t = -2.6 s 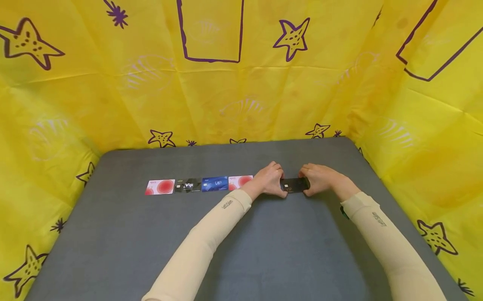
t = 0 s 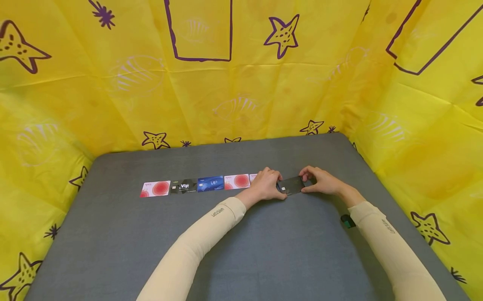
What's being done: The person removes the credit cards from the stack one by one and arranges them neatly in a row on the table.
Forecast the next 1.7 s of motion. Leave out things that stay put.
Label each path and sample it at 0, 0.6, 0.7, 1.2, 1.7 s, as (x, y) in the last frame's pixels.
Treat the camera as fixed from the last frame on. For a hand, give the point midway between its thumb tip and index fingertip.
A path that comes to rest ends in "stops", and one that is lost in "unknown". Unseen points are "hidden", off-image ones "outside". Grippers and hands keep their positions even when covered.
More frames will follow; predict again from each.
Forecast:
left hand: (282, 190) (283, 189) (283, 189) (282, 184) (282, 180)

